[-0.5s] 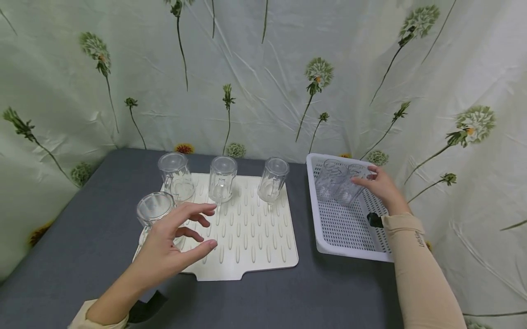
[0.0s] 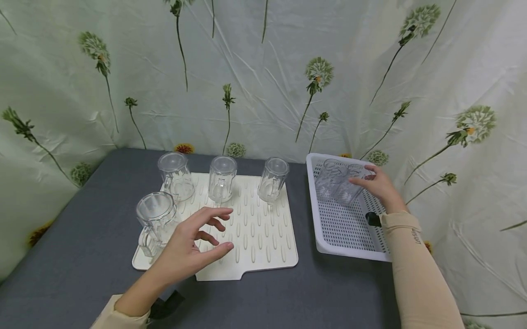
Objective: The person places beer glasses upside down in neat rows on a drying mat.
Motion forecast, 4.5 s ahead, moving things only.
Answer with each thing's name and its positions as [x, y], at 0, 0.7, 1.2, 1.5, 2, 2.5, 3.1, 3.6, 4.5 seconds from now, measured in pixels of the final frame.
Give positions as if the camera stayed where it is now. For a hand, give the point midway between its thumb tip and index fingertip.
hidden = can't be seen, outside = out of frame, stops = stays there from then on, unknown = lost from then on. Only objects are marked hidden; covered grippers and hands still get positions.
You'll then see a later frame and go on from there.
clear glass beer mug: [351, 185] [355, 190] [358, 192] [359, 191] [359, 191] [353, 193] [342, 198] [327, 203] [310, 210]
left hand: [230, 229] [238, 227] [246, 221] [248, 218] [248, 209] [254, 207] [261, 208] [269, 208] [278, 214]
right hand: [358, 172] [364, 178] [372, 180] [375, 181] [380, 184] [378, 186] [365, 191] [349, 193] [331, 197]

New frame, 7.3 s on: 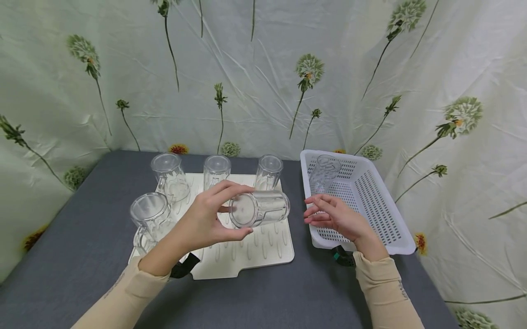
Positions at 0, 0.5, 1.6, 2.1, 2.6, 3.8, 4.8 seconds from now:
clear glass beer mug: [259, 208] [246, 209] [226, 210] [219, 214] [214, 216] stops
left hand: [250, 213] [239, 210] [223, 207] [216, 207] [210, 209] [208, 204] [208, 200]
right hand: [307, 203] [316, 201] [325, 193] [330, 188] [336, 182] [340, 174] [342, 166]

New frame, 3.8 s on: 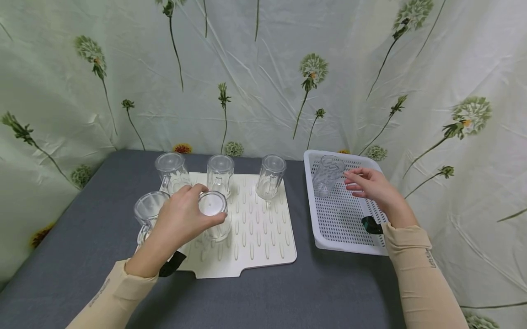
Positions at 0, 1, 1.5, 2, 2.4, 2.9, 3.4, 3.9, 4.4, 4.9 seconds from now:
left hand: [211, 204] [211, 199] [212, 199] [212, 199] [210, 199] [209, 199] [208, 202] [209, 203] [214, 201] [224, 201]
right hand: [344, 174] [346, 166] [341, 164] [338, 165] [337, 166] [335, 165] [333, 165] [333, 166] [335, 168] [340, 167]

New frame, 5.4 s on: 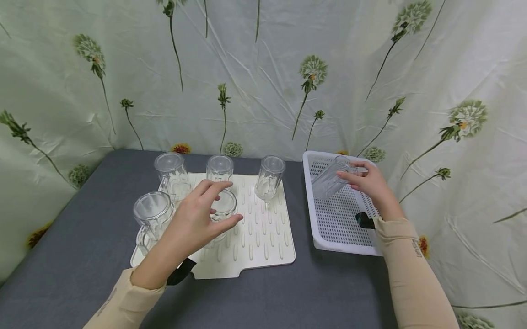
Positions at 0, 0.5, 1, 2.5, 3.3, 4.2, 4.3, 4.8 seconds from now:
clear glass beer mug: [333, 178] [337, 179] [338, 180] [306, 194] [290, 202] [284, 208] stops
left hand: [234, 202] [243, 203] [251, 204] [261, 206] [262, 209] [266, 222] [266, 221] [268, 218]
right hand: [344, 167] [350, 168] [356, 170] [328, 182] [313, 185] [302, 191] [300, 192] [298, 196]

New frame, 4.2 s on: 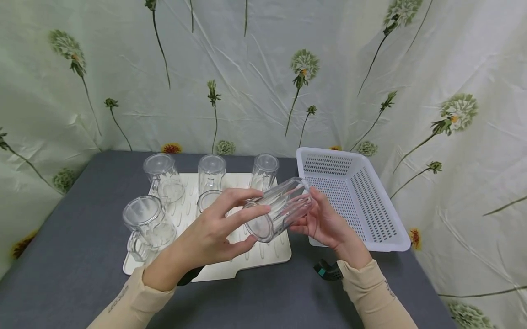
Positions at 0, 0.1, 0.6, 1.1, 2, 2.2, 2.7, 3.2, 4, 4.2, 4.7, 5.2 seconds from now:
left hand: [259, 225] [260, 224] [261, 220] [264, 211] [266, 207] [266, 205] [267, 203] [268, 201] stops
right hand: [295, 191] [294, 191] [292, 195] [304, 192] [319, 187] [322, 187] [328, 186] [335, 188] [337, 192] [337, 193] [335, 194] [332, 194]

